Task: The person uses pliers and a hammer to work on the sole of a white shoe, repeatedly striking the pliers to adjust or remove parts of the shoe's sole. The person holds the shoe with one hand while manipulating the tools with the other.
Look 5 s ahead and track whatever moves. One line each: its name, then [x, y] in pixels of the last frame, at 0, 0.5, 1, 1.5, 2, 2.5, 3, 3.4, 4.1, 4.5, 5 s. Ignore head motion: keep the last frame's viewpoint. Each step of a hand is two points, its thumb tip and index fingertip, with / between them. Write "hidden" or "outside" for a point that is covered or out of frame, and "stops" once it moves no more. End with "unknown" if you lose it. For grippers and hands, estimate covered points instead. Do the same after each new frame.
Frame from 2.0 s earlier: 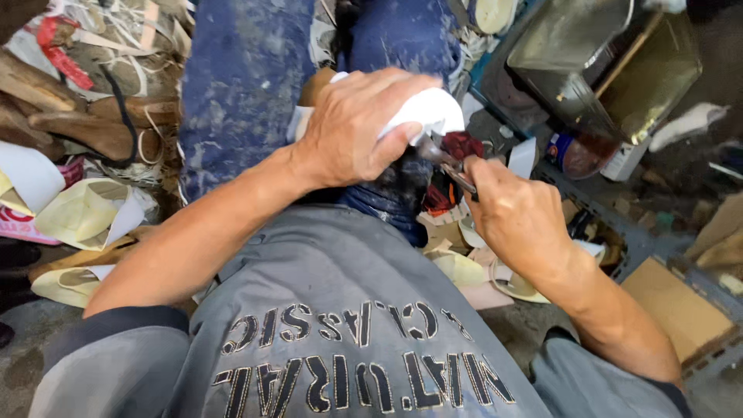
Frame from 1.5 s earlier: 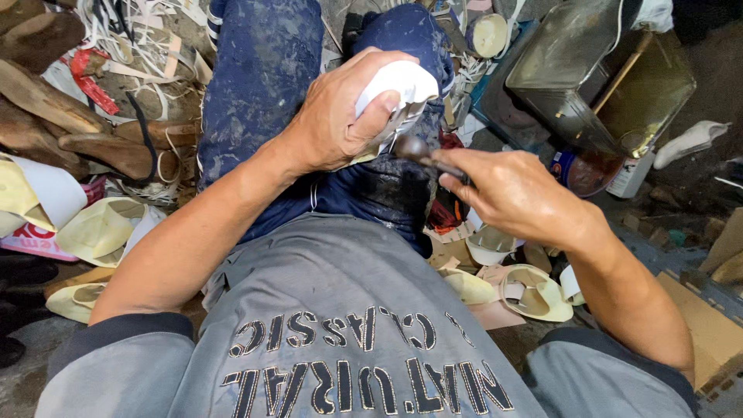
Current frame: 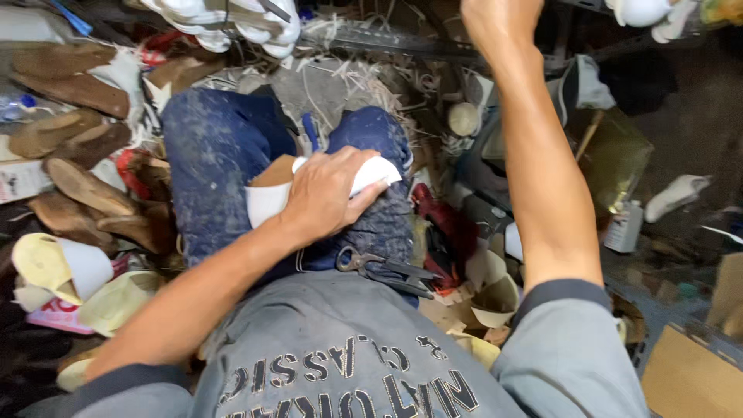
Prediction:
white shoe on wooden last: [319, 186] [321, 181] [325, 188] [326, 185] [343, 178] [342, 184] [341, 187] [342, 182] [329, 180] [327, 190] [328, 189]
cobbler's hammer: hidden [471, 129] [456, 191] [444, 180] [455, 188] [414, 198] [411, 202] [446, 186] [461, 207] [426, 197] [443, 209]
left hand: [384, 184]/[377, 153] [378, 181]/[365, 125] [382, 188]/[370, 127] [386, 184]/[366, 119] [386, 165]/[363, 99] [374, 167]/[358, 101] [374, 165]/[357, 96] [381, 176]/[385, 111] [384, 198]/[361, 140] [382, 203]/[365, 144] [378, 198]/[353, 138]

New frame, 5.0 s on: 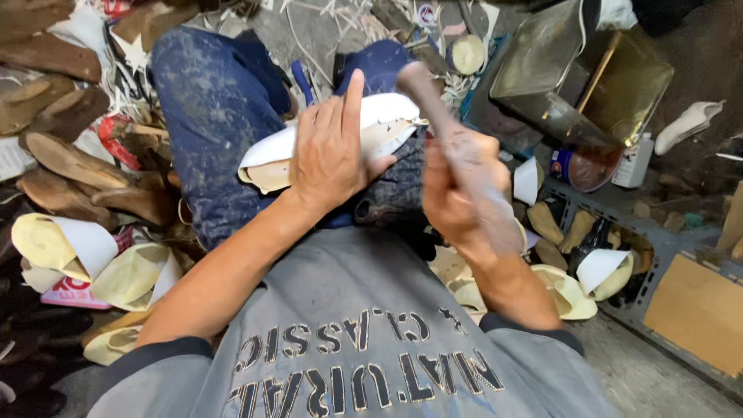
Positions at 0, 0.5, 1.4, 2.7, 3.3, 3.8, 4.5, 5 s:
white shoe on wooden last: [331, 139] [324, 141] [321, 139] [327, 143] [322, 119] [317, 123] [297, 112] [290, 116]
cobbler's hammer: [459, 151] [451, 123] [461, 170] [484, 136] [508, 145] hidden hidden hidden
left hand: [385, 146]/[355, 76] [395, 160]/[345, 73] [394, 134]/[353, 126] [406, 174]/[380, 128] [329, 157]/[310, 131] [328, 170]/[320, 149] [251, 95]/[306, 73] [246, 101]/[301, 73]
right hand: [395, 147]/[403, 137] [433, 134]/[430, 119] [439, 179]/[440, 163] [460, 144]/[449, 183] [487, 152]/[474, 166] unknown

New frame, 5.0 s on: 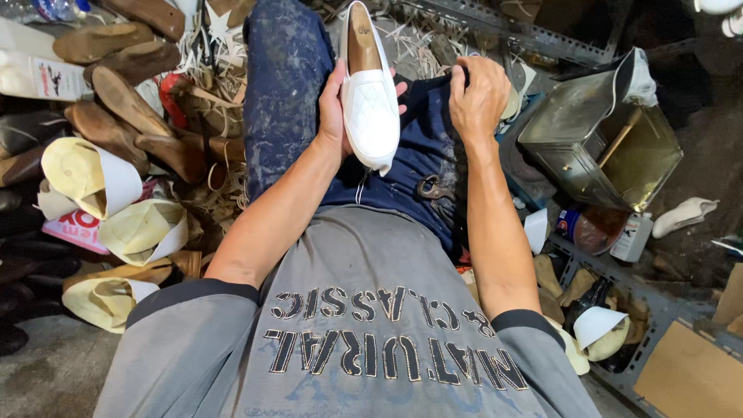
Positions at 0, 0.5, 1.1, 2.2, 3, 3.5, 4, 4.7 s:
white shoe on wooden last: [368, 91] [374, 90] [379, 100] [424, 85] [431, 81] [431, 85] [420, 99] [435, 85]
black-handled metal pliers: [437, 190] [437, 190] [437, 190] [497, 67] [511, 45] [479, 37] [414, 68] [519, 63]
left hand: [341, 64]/[385, 59] [346, 59]/[393, 54] [355, 67]/[405, 85] [439, 39]/[438, 37] [447, 39]/[454, 22] [441, 79]/[462, 44] [444, 87]/[458, 5] [447, 48]/[458, 30]
right hand: [459, 68]/[458, 62] [465, 68]/[462, 61] [485, 139]/[486, 139] [453, 94]/[459, 94] [468, 56]/[484, 46] [473, 64]/[485, 35] [479, 50]/[466, 42] [479, 77]/[491, 74]

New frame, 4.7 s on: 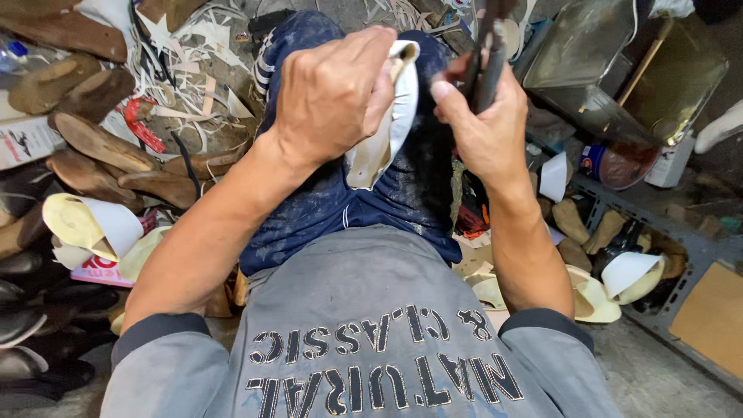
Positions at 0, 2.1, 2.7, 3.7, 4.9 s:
white shoe on wooden last: [381, 114] hidden [382, 111] [400, 103] [393, 99]
black-handled metal pliers: [488, 52] [467, 50] [449, 189] [482, 164] [468, 236]
right hand: [437, 82]/[453, 73] [432, 64]/[436, 47] [437, 221]/[420, 196] [502, 207]/[461, 186] [467, 267]/[459, 229]

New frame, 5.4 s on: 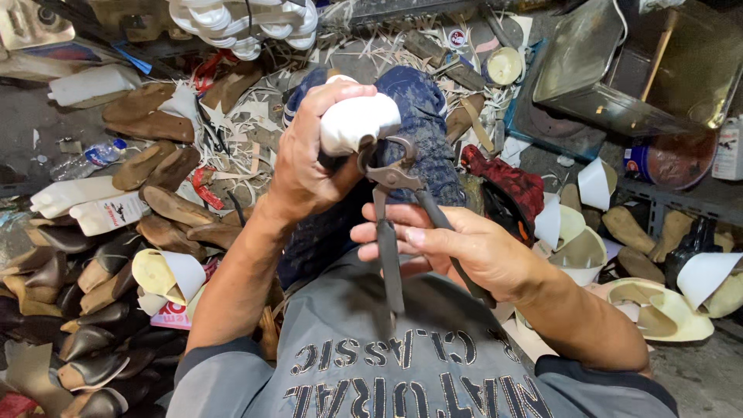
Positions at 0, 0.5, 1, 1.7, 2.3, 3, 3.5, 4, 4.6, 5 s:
white shoe on wooden last: [355, 118] [364, 134] [383, 155] [358, 137] [379, 151] [344, 123] [348, 125] [337, 137] [317, 108] [313, 106]
black-handled metal pliers: [404, 203] [417, 220] [444, 254] [415, 217] [446, 243] [402, 199] [405, 215] [392, 221] [363, 186] [375, 163]
left hand: [372, 147]/[354, 91] [378, 171]/[369, 124] [398, 202]/[401, 166] [377, 179]/[365, 143] [397, 195]/[397, 163] [363, 158]/[349, 111] [357, 193]/[359, 131] [338, 180]/[342, 139] [295, 134]/[301, 93] [289, 137]/[296, 97]
right hand: [409, 236]/[365, 214] [430, 250]/[382, 231] [457, 291]/[413, 263] [414, 245]/[407, 213] [452, 278]/[433, 283] [402, 227]/[398, 246] [407, 233]/[401, 212] [405, 239]/[386, 206] [375, 205]/[348, 167] [403, 180]/[386, 166]

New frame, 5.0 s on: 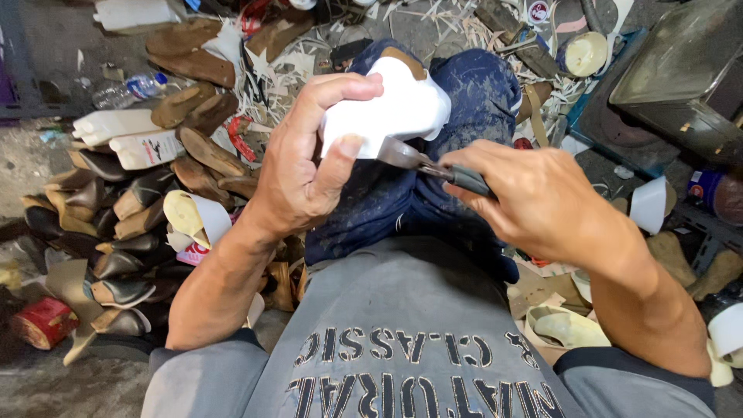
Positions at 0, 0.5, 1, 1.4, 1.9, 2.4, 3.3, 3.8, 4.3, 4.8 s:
white shoe on wooden last: [388, 107] [385, 101] [401, 112] [404, 117] [421, 119] [440, 139] [441, 134] [422, 133] [412, 132] [407, 113]
black-handled metal pliers: [435, 168] [412, 240] [426, 215] [437, 206] [444, 228] [463, 246] [453, 235] [431, 233] [414, 226] [413, 180]
left hand: [355, 142]/[367, 91] [349, 123]/[367, 73] [371, 143]/[383, 90] [374, 165]/[392, 100] [413, 159]/[423, 97] [437, 193]/[443, 138] [443, 205]/[437, 140] [404, 206]/[414, 138] [384, 178]/[392, 130] [367, 145]/[371, 93]
right hand: [463, 192]/[447, 174] [425, 270]/[414, 233] [431, 239]/[422, 216] [443, 237]/[427, 204] [450, 269]/[411, 237] [470, 295]/[419, 250] [449, 263]/[433, 233] [439, 245]/[430, 212] [426, 237]/[415, 196] [428, 203]/[404, 165]

